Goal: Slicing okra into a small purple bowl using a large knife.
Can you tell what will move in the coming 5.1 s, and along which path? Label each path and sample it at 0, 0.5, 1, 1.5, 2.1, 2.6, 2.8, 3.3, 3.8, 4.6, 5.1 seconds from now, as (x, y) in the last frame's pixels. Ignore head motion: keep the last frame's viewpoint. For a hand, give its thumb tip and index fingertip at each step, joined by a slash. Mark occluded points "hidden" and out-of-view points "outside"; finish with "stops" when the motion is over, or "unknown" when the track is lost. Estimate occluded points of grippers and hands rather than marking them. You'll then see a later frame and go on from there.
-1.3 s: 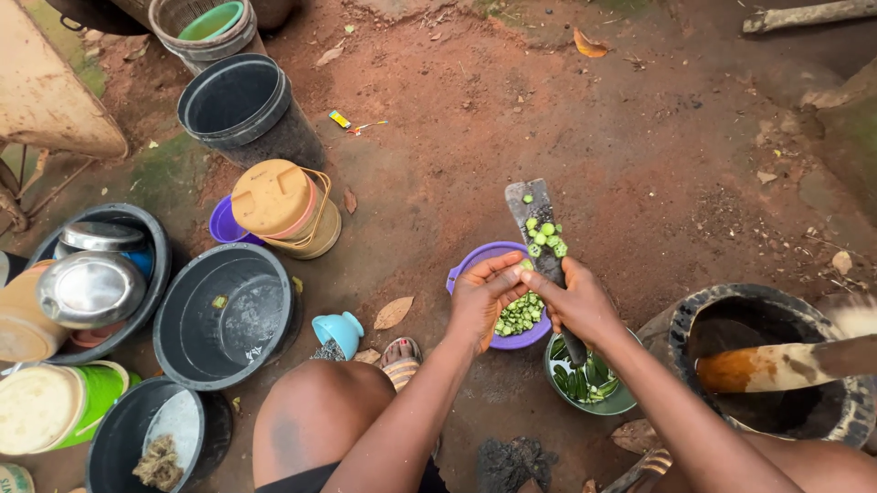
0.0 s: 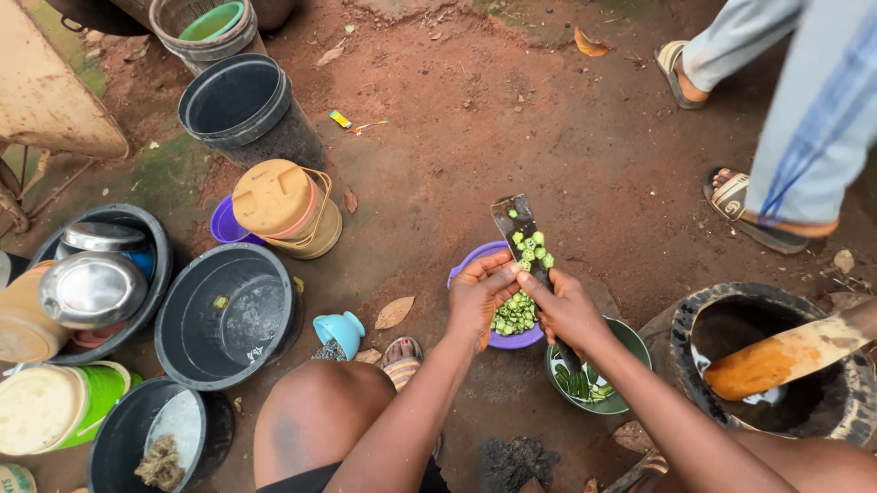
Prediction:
large knife with dark handle: (534, 271) (539, 270) (539, 266) (531, 275) (529, 273) (534, 266) (529, 269) (536, 262) (530, 267) (542, 253) (514, 253)
left hand: (509, 268)/(510, 256) (512, 270)/(515, 259) (509, 270)/(511, 258) (507, 269)/(506, 258) (505, 271)/(506, 260) (507, 272)/(507, 259) (503, 270)/(502, 259) (507, 269)/(508, 257) (506, 264)/(505, 255) (490, 234)/(487, 231) (467, 235)/(467, 228)
right hand: (526, 276)/(529, 292) (526, 277)/(531, 289) (520, 278)/(530, 286) (522, 278)/(521, 294) (520, 277)/(517, 292) (519, 275)/(524, 289) (519, 277)/(524, 295) (519, 274)/(527, 282) (518, 271)/(519, 288) (542, 279)/(563, 262) (526, 287)/(532, 269)

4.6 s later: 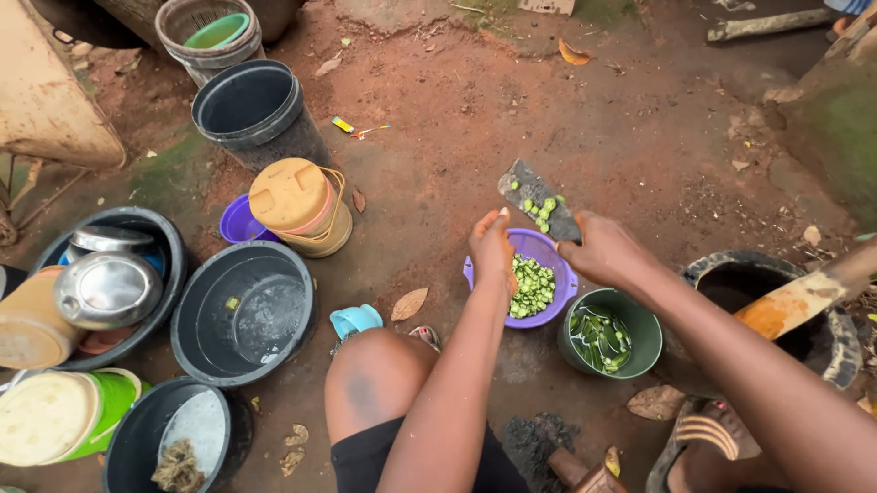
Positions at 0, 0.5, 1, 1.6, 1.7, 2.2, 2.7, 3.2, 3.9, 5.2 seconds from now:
large knife with dark handle: (558, 222) (537, 218) (552, 211) (543, 222) (539, 218) (550, 215) (555, 217) (557, 210) (557, 213) (547, 223)
left hand: (505, 211)/(499, 211) (483, 213)/(481, 207) (487, 206)/(481, 199) (514, 268)/(514, 267) (529, 294)/(529, 287) (576, 235)/(587, 235) (552, 316)/(552, 307) (564, 305)/(564, 296) (514, 222)/(520, 213) (524, 231)/(531, 225)
right hand: (560, 244)/(576, 230) (550, 247)/(552, 233) (561, 239)/(574, 222) (561, 245)/(562, 228) (558, 241)/(562, 231) (560, 235)/(570, 228) (568, 240)/(575, 231) (567, 239)/(575, 233) (549, 234)/(547, 229) (534, 230)/(536, 245)

